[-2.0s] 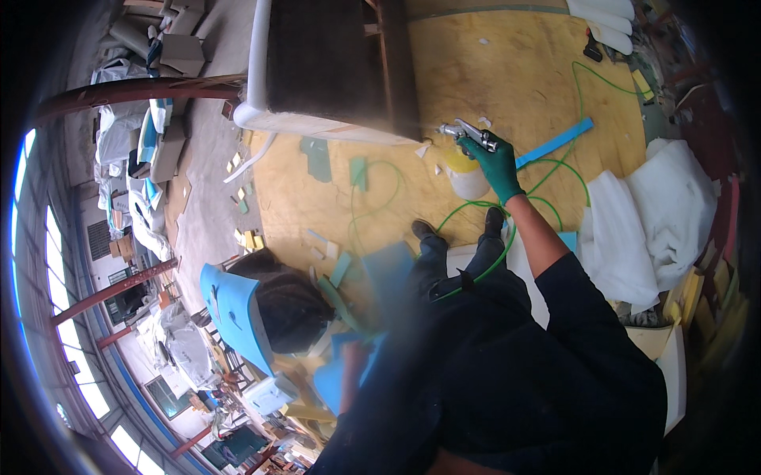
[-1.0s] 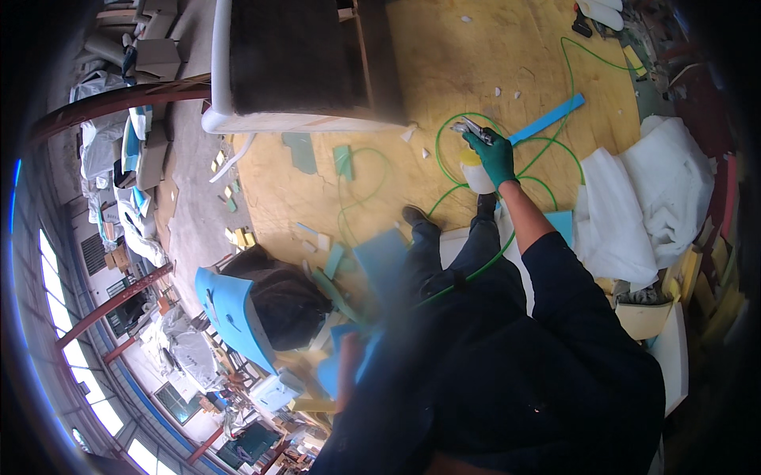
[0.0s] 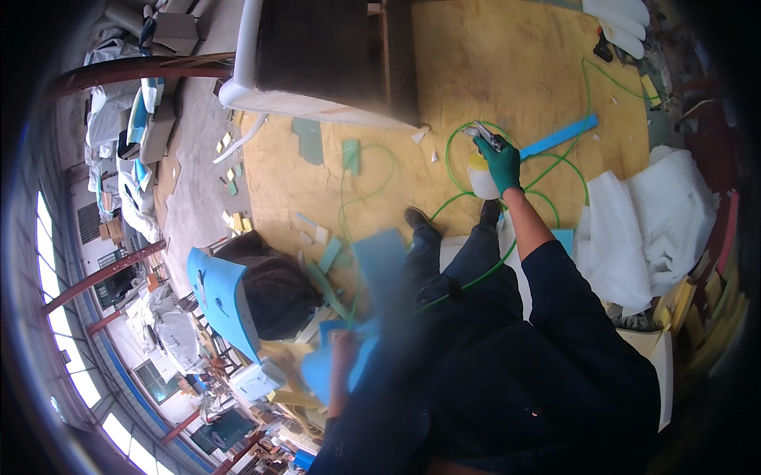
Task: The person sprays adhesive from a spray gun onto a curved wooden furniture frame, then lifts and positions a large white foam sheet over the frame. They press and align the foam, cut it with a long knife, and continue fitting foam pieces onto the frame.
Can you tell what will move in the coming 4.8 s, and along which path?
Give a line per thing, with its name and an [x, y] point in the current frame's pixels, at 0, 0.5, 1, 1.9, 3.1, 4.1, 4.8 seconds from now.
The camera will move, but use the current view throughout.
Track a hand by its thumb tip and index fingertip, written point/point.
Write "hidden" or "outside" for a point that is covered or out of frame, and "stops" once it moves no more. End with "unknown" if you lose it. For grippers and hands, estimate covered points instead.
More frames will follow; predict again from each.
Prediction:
spray gun with yellow-lidded cup: [482, 151] [469, 145] [437, 144] [322, 221] [349, 225] [339, 215] [278, 213]
green air hose: [485, 274] [491, 264] [455, 266] [364, 268] [269, 234] [256, 224] [252, 210]
left hand: [360, 339]/[358, 336] [362, 331]/[359, 331] [293, 299]/[290, 304] [256, 182]/[251, 182] [221, 166]/[216, 165] [216, 168]/[212, 165] [214, 150]/[211, 147]
right hand: [477, 140]/[482, 145] [467, 132]/[467, 130] [452, 138]/[453, 114] [321, 236]/[339, 226] [348, 222]/[354, 225] [342, 216]/[346, 215] [277, 222]/[289, 219]

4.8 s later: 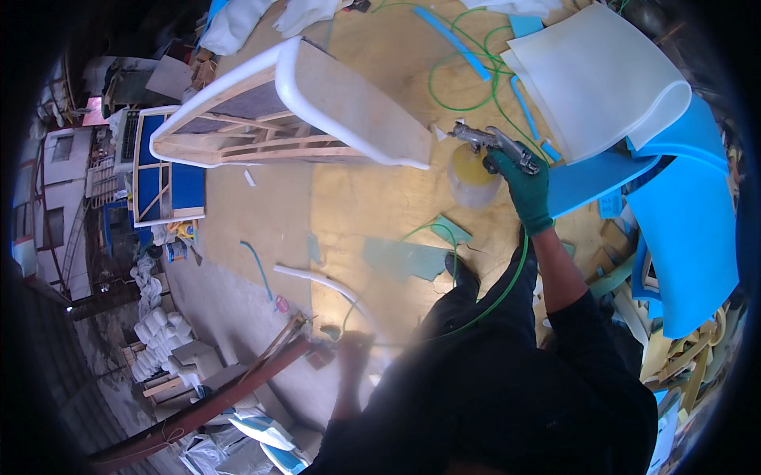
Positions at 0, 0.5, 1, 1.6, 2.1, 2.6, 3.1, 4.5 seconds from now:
spray gun with yellow-lidded cup: [483, 157] [493, 185] [497, 187] [494, 186] [484, 180] [468, 164] [478, 208] [346, 269]
green air hose: [478, 318] [483, 330] [478, 334] [476, 334] [461, 335] [443, 329] [451, 332] [298, 296]
left hand: [372, 336]/[365, 340] [377, 341]/[369, 344] [390, 346]/[382, 349] [389, 351]/[382, 353] [362, 336]/[356, 339] [326, 327]/[320, 329] [304, 305]/[298, 308] [244, 205]/[239, 206]
right hand: [493, 153]/[491, 139] [493, 181]/[495, 181] [492, 181]/[498, 183] [490, 181]/[494, 182] [489, 171]/[489, 160] [486, 163]/[490, 134] [482, 202]/[483, 200] [344, 268]/[353, 267]

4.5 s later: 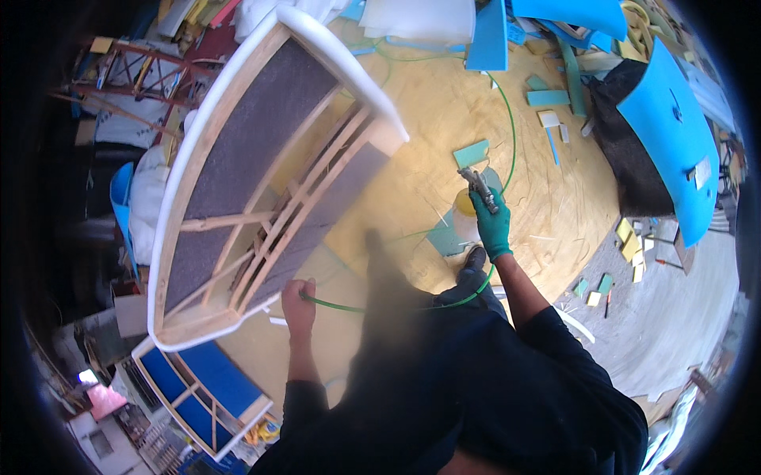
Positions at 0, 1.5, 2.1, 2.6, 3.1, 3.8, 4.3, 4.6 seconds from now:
spray gun with yellow-lidded cup: [474, 196] [421, 193] [426, 200] [419, 194] [404, 199] [400, 215] [391, 200] [384, 202]
green air hose: [458, 303] [324, 312] [321, 309] [324, 314] [330, 310] [336, 311] [338, 313] [342, 316]
left hand: [312, 283]/[307, 291] [253, 291]/[257, 290] [258, 290]/[261, 289] [256, 287]/[260, 285] [258, 275]/[254, 276] [255, 275]/[256, 273] [260, 279]/[251, 282] [261, 284]/[254, 287]
right hand: [473, 195]/[476, 190] [430, 187]/[431, 185] [431, 191]/[431, 193] [426, 190]/[426, 190] [413, 193]/[416, 192] [408, 206]/[409, 208] [394, 195]/[398, 201] [385, 199]/[393, 203]

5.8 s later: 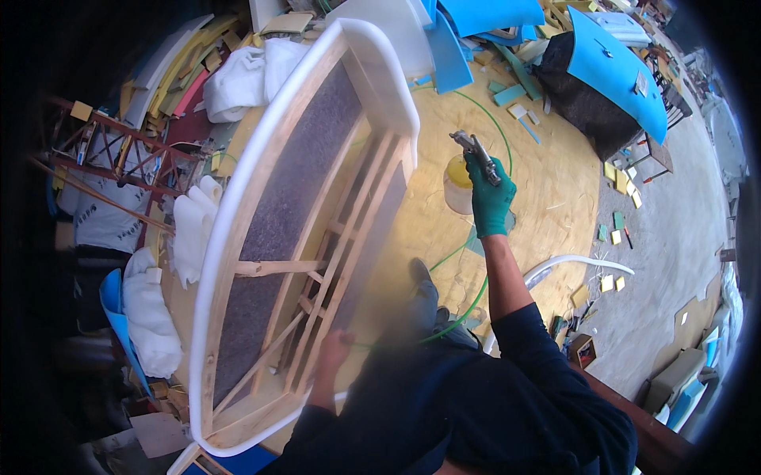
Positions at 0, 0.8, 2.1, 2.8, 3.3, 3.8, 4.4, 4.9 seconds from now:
spray gun with yellow-lidded cup: [467, 165] [455, 138] [467, 155] [578, 96] [674, 120] [665, 86] [633, 46] [630, 51]
green air hose: [464, 316] [462, 305] [465, 319] [513, 275] [649, 123] [626, 130] [597, 114] [540, 156]
left hand: [353, 335]/[346, 338] [358, 331]/[348, 338] [354, 331]/[347, 334] [396, 247]/[383, 259] [645, 81]/[639, 72] [541, 97]/[539, 87] [572, 136]/[560, 139] [577, 143]/[569, 144]
right hand: [470, 160]/[477, 158] [466, 133]/[473, 123] [465, 166]/[469, 168] [549, 129]/[548, 118] [673, 139]/[670, 136] [672, 110]/[666, 107] [637, 51]/[635, 52] [633, 65]/[632, 68]

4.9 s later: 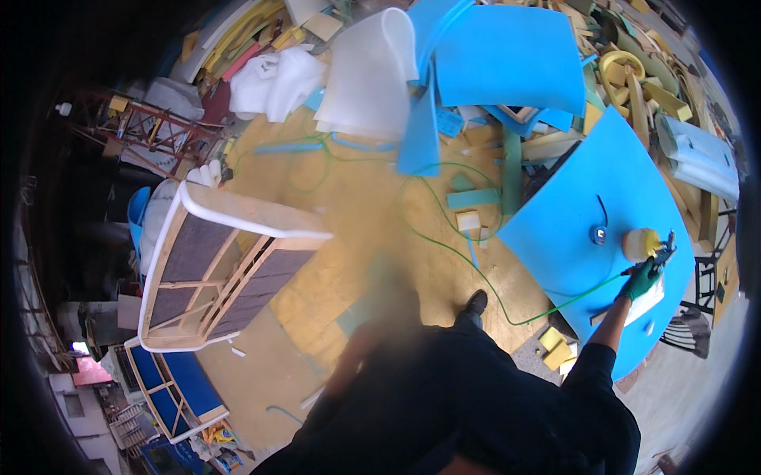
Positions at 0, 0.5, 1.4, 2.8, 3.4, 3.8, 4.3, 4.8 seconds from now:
long white foam sheet: [204, 176] [204, 176] [204, 176] [204, 176] [204, 176] [204, 176] [199, 202] [151, 203]
left hand: [386, 331]/[387, 323] [315, 189]/[319, 197] [327, 237]/[329, 243] [287, 160]/[291, 163] [221, 171]/[225, 172] [226, 208]/[232, 211] [216, 184]/[220, 184] [201, 183]/[205, 182]
right hand: [653, 257]/[648, 259] [519, 195]/[521, 186] [369, 110]/[368, 113] [397, 81]/[398, 84] [281, 101]/[283, 101] [232, 152]/[234, 151] [203, 180]/[203, 174] [170, 196]/[167, 200]

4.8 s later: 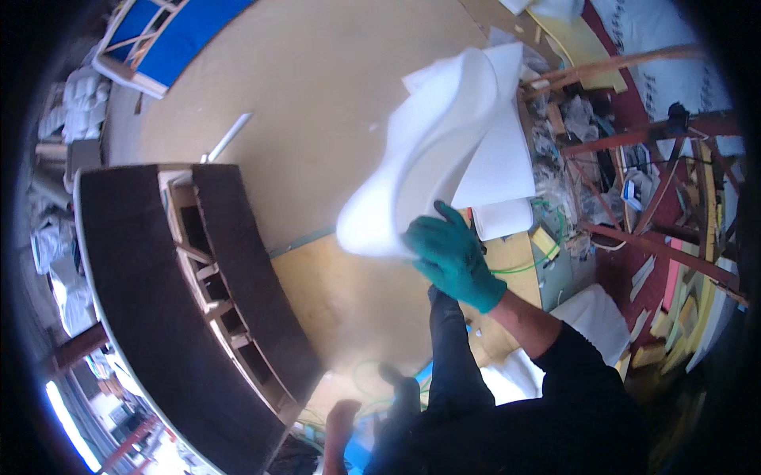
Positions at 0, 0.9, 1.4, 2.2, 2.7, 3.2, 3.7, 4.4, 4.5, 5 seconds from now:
long white foam sheet: [422, 160] [322, 458] outside outside outside outside [255, 474] [275, 473] outside outside
left hand: [353, 406]/[355, 405] outside/[324, 464] outside outside outside outside outside [261, 469]/[256, 463] [260, 470]/[250, 465] outside
right hand: [416, 258]/[408, 243] outside [335, 468]/[332, 450] outside outside outside outside outside outside outside

